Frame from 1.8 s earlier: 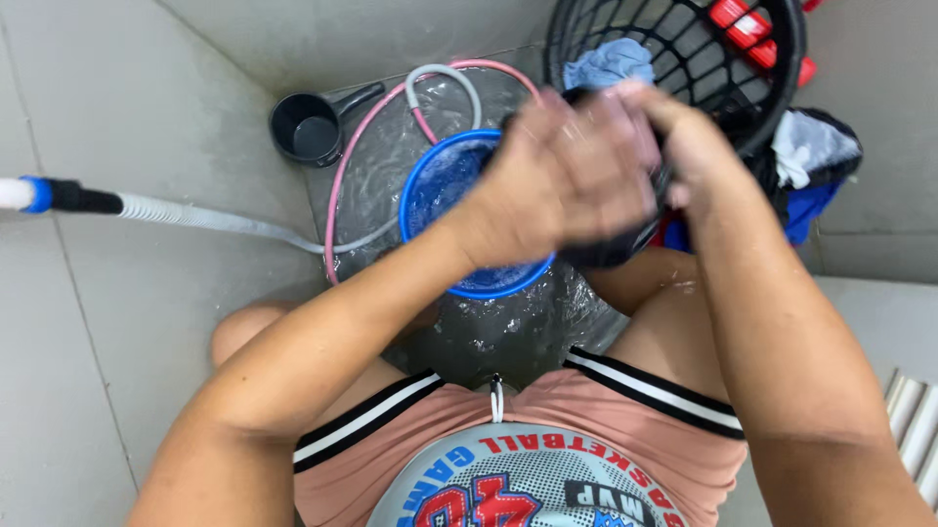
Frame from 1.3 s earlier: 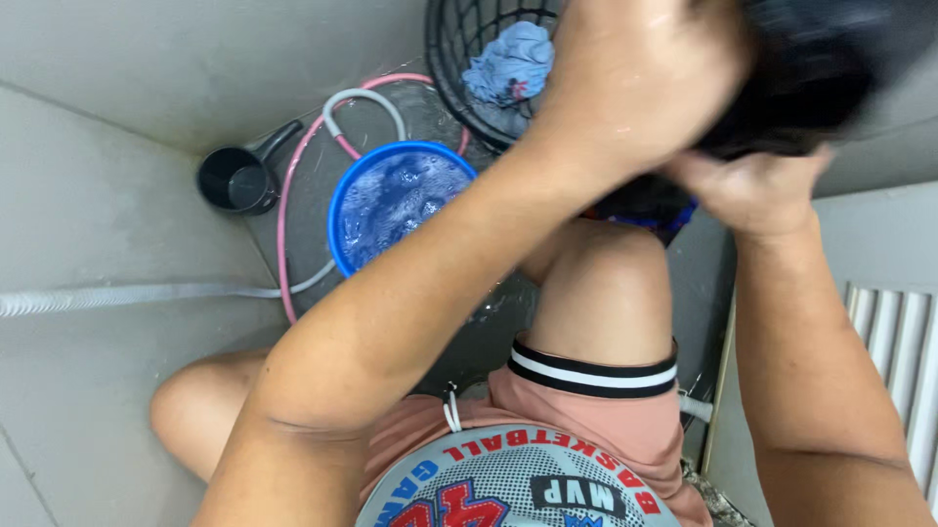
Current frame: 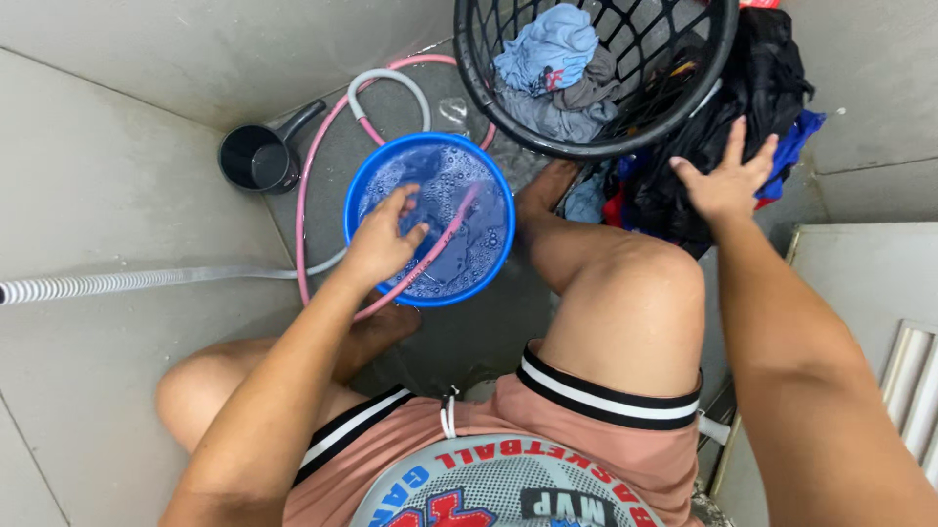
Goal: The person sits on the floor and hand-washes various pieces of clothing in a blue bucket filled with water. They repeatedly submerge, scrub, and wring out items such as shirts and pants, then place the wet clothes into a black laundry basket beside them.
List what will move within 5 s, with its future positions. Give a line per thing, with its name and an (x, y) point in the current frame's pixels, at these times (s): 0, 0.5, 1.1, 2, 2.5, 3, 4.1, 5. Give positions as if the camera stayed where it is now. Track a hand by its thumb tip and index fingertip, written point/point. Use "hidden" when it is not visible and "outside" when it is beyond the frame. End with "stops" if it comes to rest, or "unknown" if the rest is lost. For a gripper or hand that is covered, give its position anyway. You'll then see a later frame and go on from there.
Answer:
light blue printed shirt: (547, 50) (547, 50) (540, 49) outside (355, 127) (426, 182) (386, 209) (365, 188)
dark grey garment: (589, 81) (589, 81) (589, 81) (541, 46) (395, 253) (477, 116) (442, 179) (444, 197)
left hand: (425, 230)/(415, 189) (369, 233)/(355, 193) (388, 261)/(369, 227) (396, 239)/(364, 194) (400, 191)/(360, 133) (398, 222)/(388, 173) (358, 182)/(352, 171) (413, 226)/(415, 220)
right hand: (670, 164)/(747, 115) (696, 84)/(739, 29) (555, 120)/(560, 61) outside (568, 56)/(608, 44) (443, 235)/(432, 200) (455, 109)/(451, 126) (471, 208)/(460, 173)

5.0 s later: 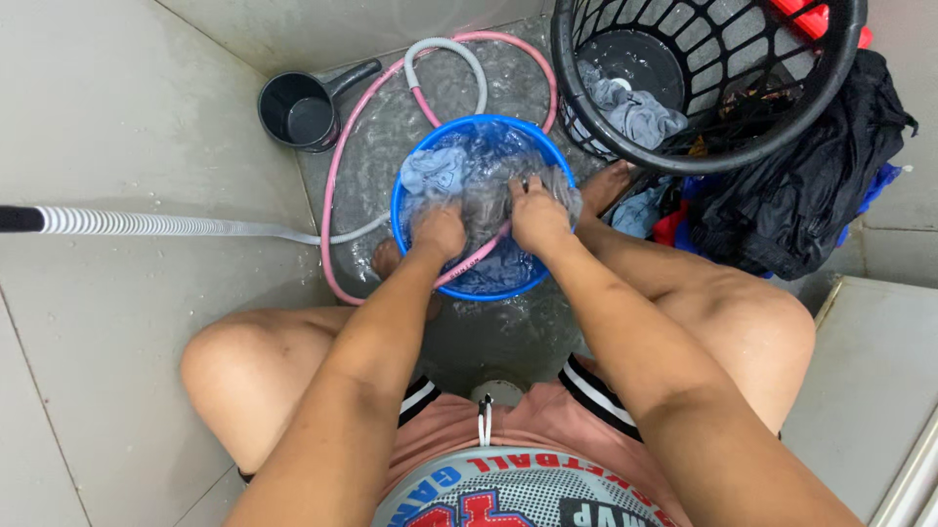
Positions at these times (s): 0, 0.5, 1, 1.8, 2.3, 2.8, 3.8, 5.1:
dark grey garment: (491, 198) (526, 190) (496, 176) (529, 125) (507, 159) (491, 215) (553, 114) (473, 170)
left hand: (454, 221)/(456, 215) (546, 209)/(533, 167) (460, 163)/(452, 141) (482, 172)/(474, 129) (433, 142)/(432, 128) (456, 226)/(469, 193) (402, 120)/(406, 130) (446, 129)/(416, 87)
right hand: (520, 215)/(516, 178) (537, 162)/(519, 162) (557, 117)/(561, 130) (557, 88)/(549, 94) (596, 104)/(605, 86) (518, 243)/(519, 200) (647, 67)/(645, 32) (473, 132)/(472, 139)

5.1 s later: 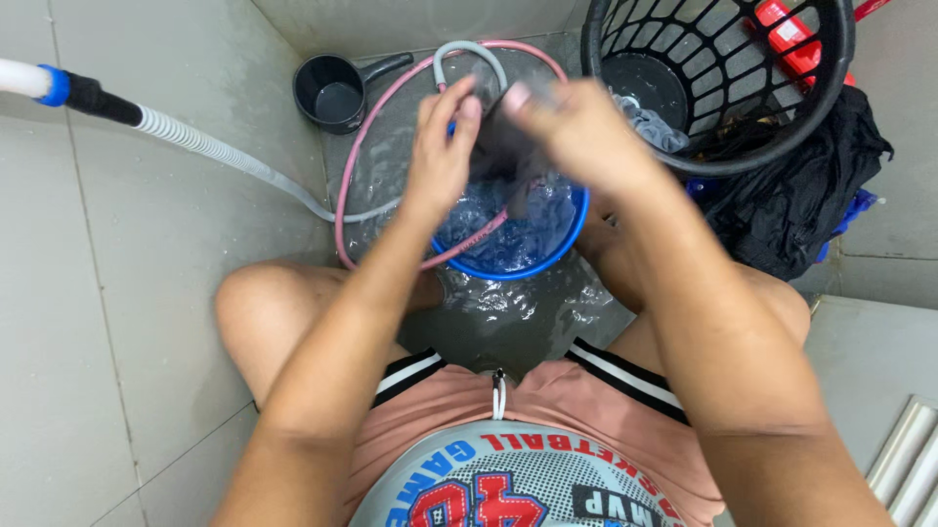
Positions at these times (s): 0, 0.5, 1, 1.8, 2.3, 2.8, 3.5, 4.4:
dark grey garment: (506, 146) (567, 50) (572, 60) (505, 184) (529, 31) (711, 58) (515, 109) (619, 171)
left hand: (487, 104)/(465, 63) (577, 117)/(550, 101) outside (485, 227)/(486, 221) (535, 45)/(521, 12) (576, 109)/(543, 53) (476, 90)/(467, 58) (614, 256)/(632, 253)

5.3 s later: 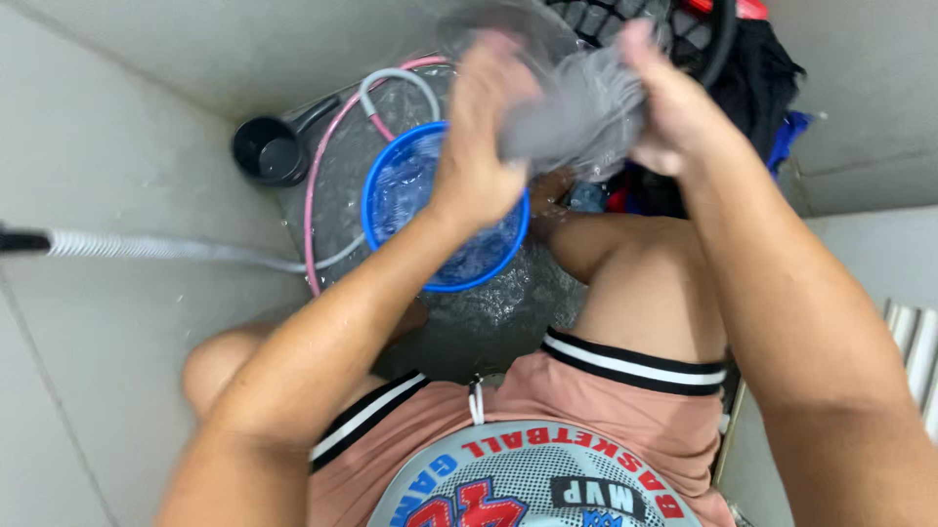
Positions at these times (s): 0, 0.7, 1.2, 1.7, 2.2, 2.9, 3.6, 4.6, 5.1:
light blue printed shirt: (410, 190) (410, 190) (470, 198) (425, 170) (287, 107) (419, 187) (391, 136) (459, 114) (399, 127)
dark grey garment: (572, 102) (751, 114) (722, 111) stops
left hand: (519, 146)/(531, 101) (647, 98)/(633, 43) (426, 223)/(409, 195) (427, 156)/(416, 147) unknown
right hand: (622, 51)/(568, 63) (742, 108)/(761, 135) (765, 117)/(819, 94) (537, 134)/(535, 91) (446, 97)/(430, 65) (457, 219)/(462, 210) (489, 38)/(484, 15) (547, 189)/(557, 99) (429, 88)/(416, 75)

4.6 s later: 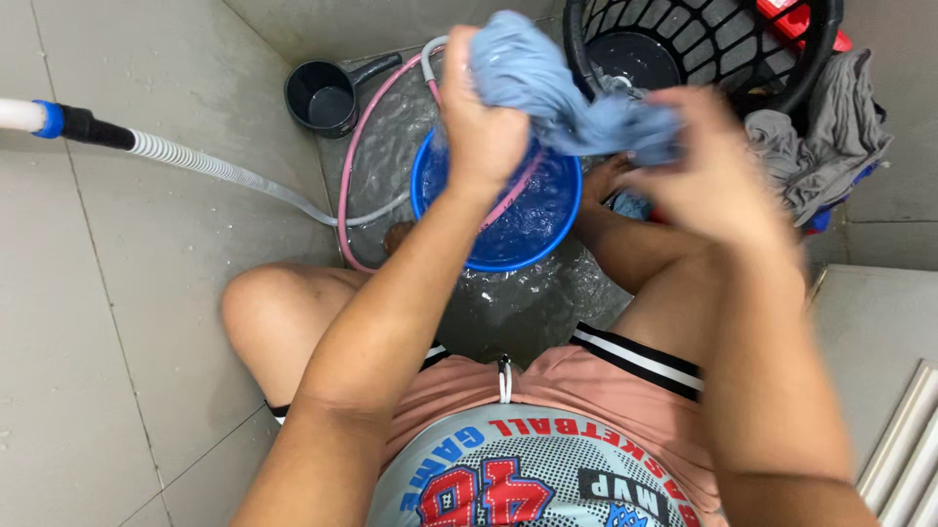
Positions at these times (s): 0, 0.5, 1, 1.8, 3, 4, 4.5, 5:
light blue printed shirt: (557, 95) (489, 97) (530, 114) (510, 168) (808, 152) stops
blue-grey garment: (631, 97) (631, 97) (631, 97) (631, 97) (631, 97) (654, 51) (856, 9) (550, 181)
left hand: (523, 83)/(501, 44) (455, 109)/(476, 91) (521, 130)/(482, 76) (550, 240)/(563, 235) (516, 211)/(513, 173) (528, 221)/(529, 187) (638, 93)/(628, 17) (475, 182)/(491, 139)
right hand: (623, 184)/(653, 98) (532, 65)/(520, 49) (604, 78)/(526, 74) (497, 147)/(493, 147) (725, 110)/(739, 70) (710, 14)/(719, 4) (909, 69)/outside (623, 159)/(632, 121)

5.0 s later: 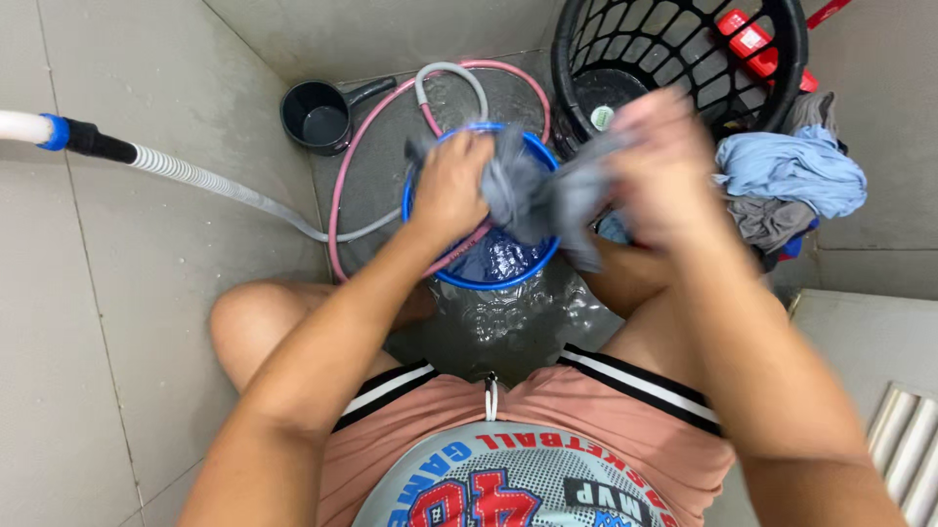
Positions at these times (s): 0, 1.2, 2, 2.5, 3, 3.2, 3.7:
blue-grey garment: (542, 187) (496, 174) (489, 191) (536, 98) (510, 145) (517, 161) (473, 155)
left hand: (473, 189)/(489, 148) (466, 185)/(467, 195) (474, 218)/(474, 211) (520, 190)/(433, 101) (532, 141)/(489, 109) (520, 167)/(475, 135) (425, 159)/(437, 138)
right hand: (614, 169)/(621, 133) (558, 174)/(552, 146) (504, 231)/(498, 181) (500, 167)/(520, 101) (533, 239)/(571, 188) (498, 203)/(533, 160) (521, 159)/(544, 102)

